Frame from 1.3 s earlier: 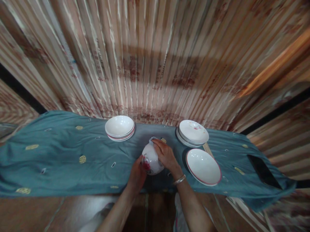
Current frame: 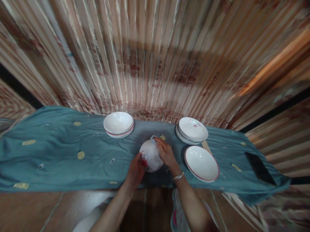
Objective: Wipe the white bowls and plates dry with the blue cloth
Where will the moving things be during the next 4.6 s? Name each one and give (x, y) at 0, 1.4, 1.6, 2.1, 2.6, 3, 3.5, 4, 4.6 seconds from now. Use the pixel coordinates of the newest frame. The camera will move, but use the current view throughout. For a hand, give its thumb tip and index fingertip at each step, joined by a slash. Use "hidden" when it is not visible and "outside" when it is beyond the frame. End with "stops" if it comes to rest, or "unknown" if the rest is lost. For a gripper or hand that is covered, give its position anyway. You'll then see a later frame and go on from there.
light blue cloth: (154, 139) (159, 167) (158, 167) (147, 159) (141, 153) (141, 145) (141, 146) (153, 146) (162, 151)
left hand: (143, 151)/(147, 147) (140, 154)/(145, 149) (140, 154)/(146, 149) (138, 155)/(143, 153) unknown
right hand: (157, 142)/(151, 139) (147, 188)/(152, 169) (147, 189)/(149, 171) (144, 179)/(140, 168) (138, 169)/(135, 162) (134, 157)/(136, 157) (142, 144)/(143, 148) (155, 140)/(151, 144) (164, 153)/(162, 146)

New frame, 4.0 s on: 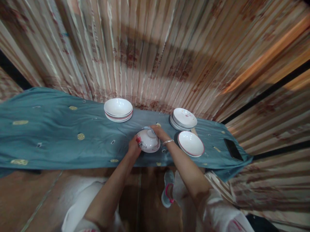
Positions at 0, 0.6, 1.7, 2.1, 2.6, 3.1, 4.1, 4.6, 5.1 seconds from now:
light blue cloth: (150, 131) (158, 135) (150, 150) (146, 146) (142, 139) (141, 132) (152, 132) (157, 133) (159, 139)
right hand: (152, 126)/(148, 129) (160, 136)/(157, 132) (143, 161)/(146, 149) (142, 160)/(139, 149) (139, 152)/(136, 144) (136, 142)/(136, 141) unknown

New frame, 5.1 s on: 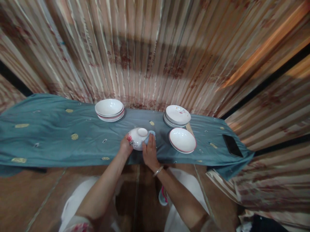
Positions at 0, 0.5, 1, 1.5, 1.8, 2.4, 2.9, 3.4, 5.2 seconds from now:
white bowl with red flowers: (138, 139) (139, 138) (140, 137) (142, 135) (144, 135) (139, 138) (139, 137) (139, 137) (141, 135)
light blue cloth: (150, 137) (145, 144) (135, 144) (135, 135) (135, 129) (138, 125) (146, 131) (150, 135) (132, 133)
right hand: (143, 143)/(150, 134) (135, 158)/(142, 143) (134, 159)/(131, 147) (130, 147)/(128, 141) (130, 138)/(129, 134) (136, 128)/(135, 126) (148, 128)/(146, 126) (147, 141)/(149, 132) (128, 142)/(127, 141)

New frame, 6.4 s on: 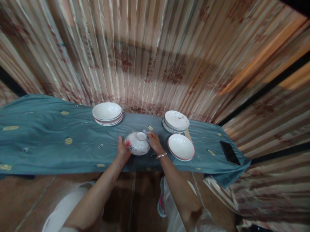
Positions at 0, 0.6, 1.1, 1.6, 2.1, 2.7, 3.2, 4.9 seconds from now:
white bowl with red flowers: (138, 143) (137, 142) (138, 143) (140, 138) (138, 139) (144, 144) stops
light blue cloth: (148, 135) (142, 149) (134, 148) (139, 153) (152, 153) (154, 157) (160, 143) (139, 155)
left hand: (121, 137)/(134, 133) (122, 137)/(134, 134) (126, 137)/(134, 135) (141, 139)/(138, 136) (141, 148)/(144, 147) (141, 156)/(143, 141) (145, 157)/(126, 136) (143, 155)/(135, 141)
right hand: (148, 134)/(144, 134) (136, 161)/(141, 147) (131, 167)/(129, 152) (142, 157)/(134, 154) (158, 145)/(151, 144) (155, 146)/(155, 149) (160, 143)/(160, 139) (136, 155)/(133, 156)

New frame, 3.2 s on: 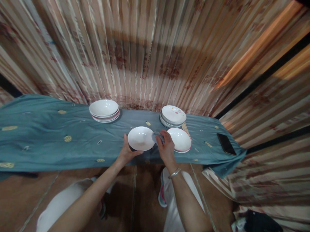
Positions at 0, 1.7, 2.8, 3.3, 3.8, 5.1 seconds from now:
white bowl with red flowers: (141, 139) (143, 138) (142, 137) (168, 134) (179, 136) (181, 137)
light blue cloth: (157, 137) (137, 149) (151, 154) (177, 156) (186, 155) (183, 159)
left hand: (143, 151)/(125, 132) (141, 149)/(133, 136) (143, 149)/(132, 132) (171, 150)/(155, 125) (181, 148)/(170, 128) (169, 146)/(156, 129)
right hand: (158, 137)/(158, 133) (134, 149)/(131, 150) (153, 142)/(153, 138) (183, 145)/(182, 137) (191, 144)/(191, 139) (186, 147)/(182, 143)

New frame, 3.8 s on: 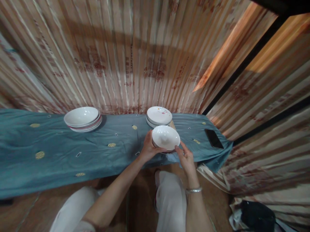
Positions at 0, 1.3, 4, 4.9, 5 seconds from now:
light blue cloth: (172, 157) (166, 163) hidden (118, 141) (116, 143)
white bowl: (81, 117) (81, 117) (120, 140) (118, 144) (118, 144)
left hand: (166, 150)/(155, 130) (154, 150)/(141, 133) (108, 150)/(104, 140) (121, 154)/(101, 142) (120, 153)/(101, 141)
right hand: (175, 145)/(177, 140) (167, 150)/(165, 145) unknown

